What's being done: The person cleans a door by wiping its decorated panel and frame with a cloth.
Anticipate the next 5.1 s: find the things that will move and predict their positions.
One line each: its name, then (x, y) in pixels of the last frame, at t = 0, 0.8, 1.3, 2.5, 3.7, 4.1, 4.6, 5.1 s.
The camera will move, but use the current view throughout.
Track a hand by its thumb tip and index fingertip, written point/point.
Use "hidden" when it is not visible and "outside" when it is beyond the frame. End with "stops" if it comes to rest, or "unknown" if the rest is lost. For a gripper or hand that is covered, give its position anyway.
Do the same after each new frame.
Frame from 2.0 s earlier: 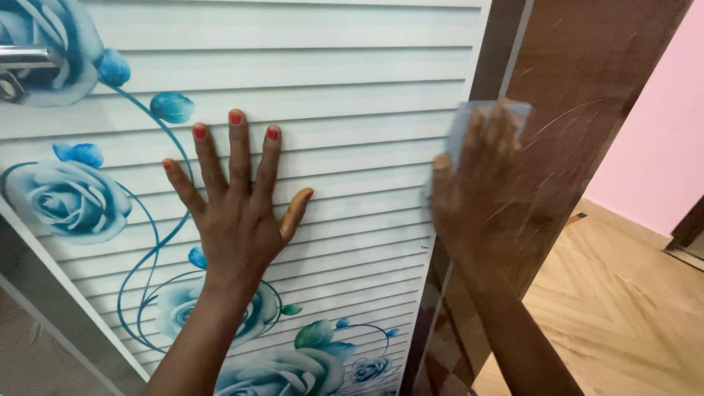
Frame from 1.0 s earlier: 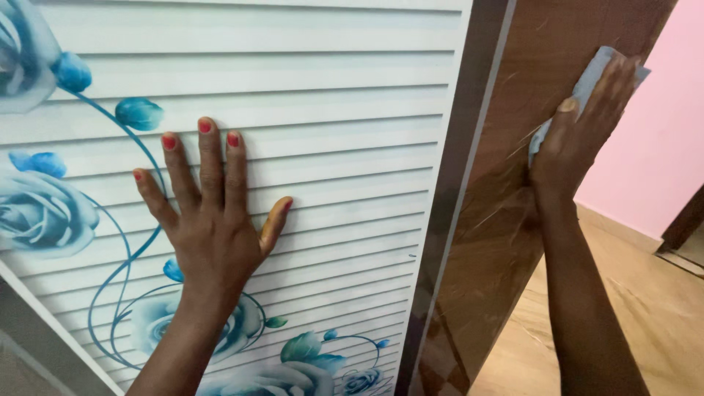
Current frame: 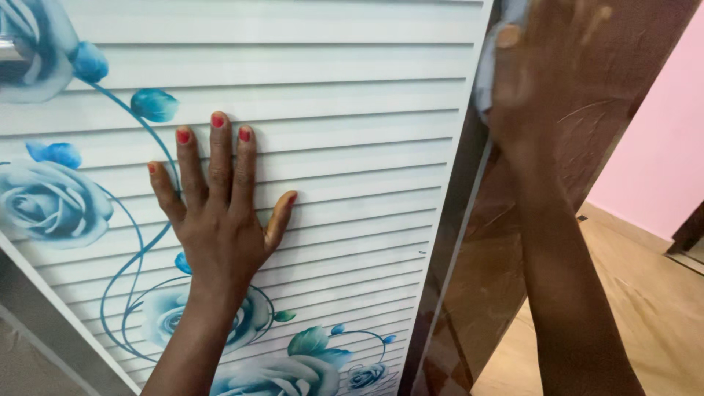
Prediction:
grey-blue cleaning cloth: (517, 44) (368, 157) (200, 224) (89, 316) (198, 338) (409, 120) (441, 253) (325, 65)
left hand: (294, 195)/(245, 133) (275, 200)/(222, 140) (201, 281)/(132, 225) (150, 329)/(99, 280) (226, 361)/(169, 328) (292, 191)/(209, 136) (296, 201)/(224, 154) (299, 207)/(230, 157)
right hand: (504, 40)/outside (336, 180)/(352, 134) (159, 263)/(140, 216) (126, 342)/(81, 317) (217, 371)/(181, 351) (363, 155)/(374, 100) (424, 275)/(433, 244) (304, 106)/(303, 32)

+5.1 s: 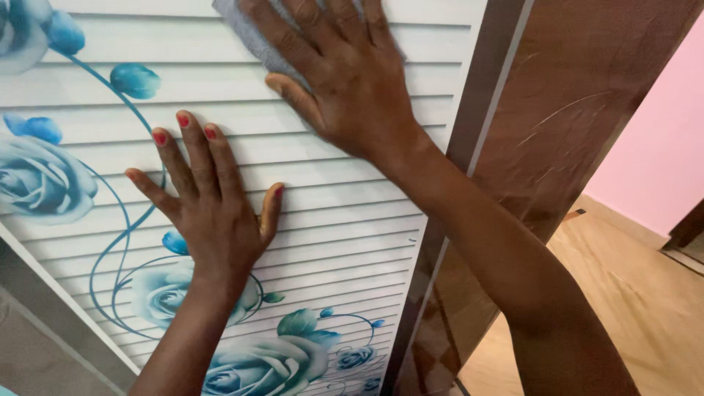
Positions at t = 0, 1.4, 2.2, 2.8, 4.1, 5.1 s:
grey-blue cleaning cloth: (303, 38) hidden (282, 67) (623, 82) (403, 127) (246, 14)
left hand: (280, 183)/(210, 130) (276, 181)/(215, 129) (273, 180)/(212, 130) (268, 182)/(210, 131) (256, 190)/(194, 142) (308, 92)/(293, 13)

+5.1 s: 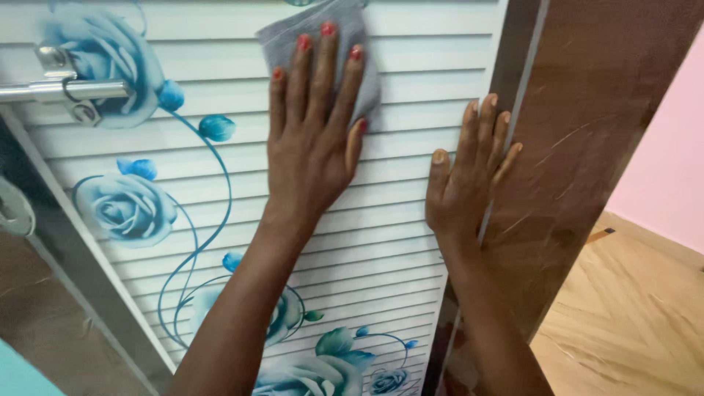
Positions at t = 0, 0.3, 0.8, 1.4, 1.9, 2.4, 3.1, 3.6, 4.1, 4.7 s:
grey-blue cleaning cloth: (321, 64) (134, 202) (260, 251) outside (108, 390) (237, 226) (295, 132) (355, 145) (273, 310) (354, 146)
left hand: (366, 123)/(359, 62) (188, 230)/(164, 183) (294, 275)/(286, 240) (55, 290)/outside (161, 382)/(114, 368) (279, 252)/(271, 217) (350, 161)/(328, 119) (292, 211)/(276, 174) (205, 246)/(172, 199) (238, 239)/(188, 209)
right hand: (444, 150)/(474, 106) (438, 149)/(466, 103) (309, 218)/(320, 178) (309, 223)/(322, 180) (310, 221)/(323, 180) (322, 219)/(326, 178) (367, 232)/(385, 186) (326, 186)/(336, 138) (261, 349)/(243, 322) (332, 182)/(329, 138)

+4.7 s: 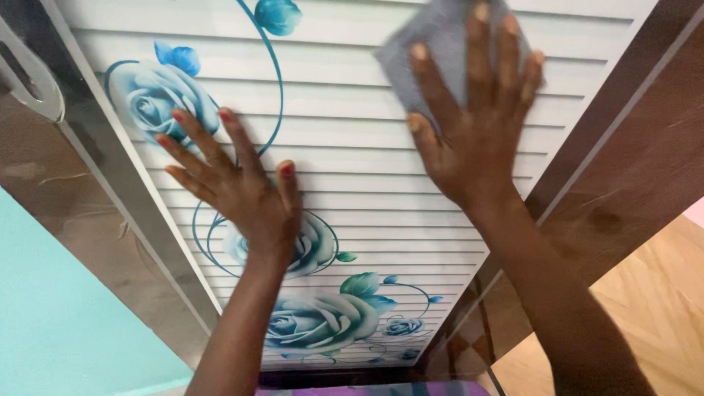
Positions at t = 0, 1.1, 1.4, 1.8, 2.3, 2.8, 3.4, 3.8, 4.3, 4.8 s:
grey-blue cleaning cloth: (456, 66) outside (667, 176) (634, 175) (681, 185) (550, 249) (586, 233) (501, 217) (331, 189) (308, 172)
left hand: (289, 162)/(236, 114) (471, 214)/(469, 178) (468, 209)/(466, 175) (468, 212)/(467, 176) (469, 214)/(466, 178) (472, 219)/(466, 177) (472, 224)/(461, 181) (466, 241)/(451, 187) (407, 277)/(358, 223) (354, 192)/(307, 145)
right hand: (414, 112)/(425, 50) (631, 133)/outside (589, 197)/(643, 177) (583, 197)/(629, 167) (634, 205)/(689, 184) (515, 266)/(552, 251) (548, 244)/(591, 226) (465, 234)/(487, 206) (323, 214)/(311, 180) (385, 203)/(401, 165)

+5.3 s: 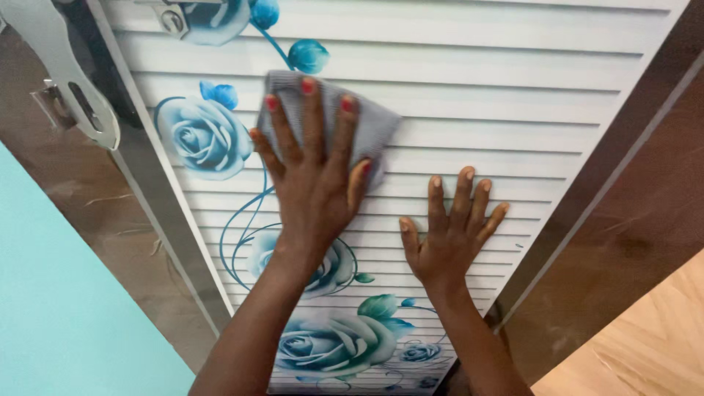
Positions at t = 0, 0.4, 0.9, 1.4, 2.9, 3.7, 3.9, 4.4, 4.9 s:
grey-blue cleaning cloth: (324, 130) (119, 188) (350, 252) (190, 241) (195, 313) (388, 72) (478, 34) (461, 240) (294, 271)
left hand: (372, 156)/(350, 108) (169, 202)/(111, 167) (375, 261)/(352, 232) (241, 254)/(209, 227) (230, 312)/(197, 297) (448, 102)/(442, 42) (529, 77)/(531, 12) (480, 271)/(505, 240) (333, 282)/(310, 255)
right hand: (404, 218)/(436, 181) (402, 216)/(434, 179) (406, 217)/(439, 181) (406, 217)/(439, 182) (339, 279)/(349, 250) (413, 230)/(430, 193) (496, 194)/(531, 149) (566, 174)/(625, 130) (563, 175)/(618, 132)

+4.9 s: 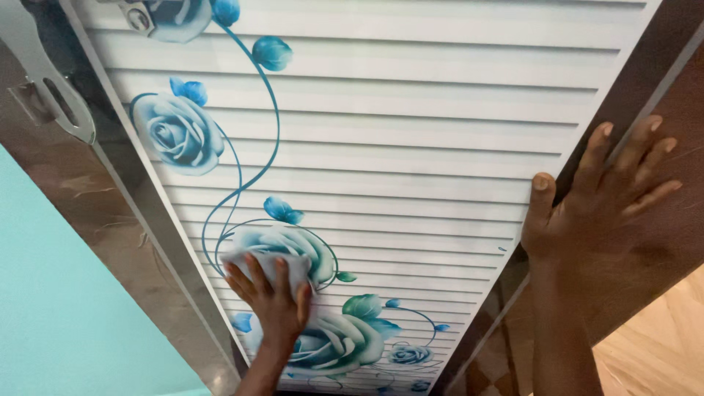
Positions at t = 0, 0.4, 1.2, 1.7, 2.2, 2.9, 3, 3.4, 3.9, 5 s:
grey-blue cleaning cloth: (267, 273) (365, 202) (159, 258) (421, 285) (426, 271) (551, 102) (525, 193) (542, 297) outside (676, 167)
left hand: (310, 284)/(284, 257) (407, 221)/(395, 185) (209, 258)/(159, 237) (469, 332)/(427, 277) (387, 318)/(359, 259) (366, 238)/(339, 204) (367, 237)/(339, 204) (369, 236)/(341, 203) (406, 235)/(375, 196) (610, 254)/(589, 184)
right hand: (543, 175)/(602, 128) (546, 176)/(606, 129) (540, 175)/(599, 133) (546, 190)/(608, 144) (382, 288)/(386, 263) (462, 136)/(482, 78) (454, 211)/(474, 169) (500, 305)/(506, 281) outside (592, 192)/(630, 139)

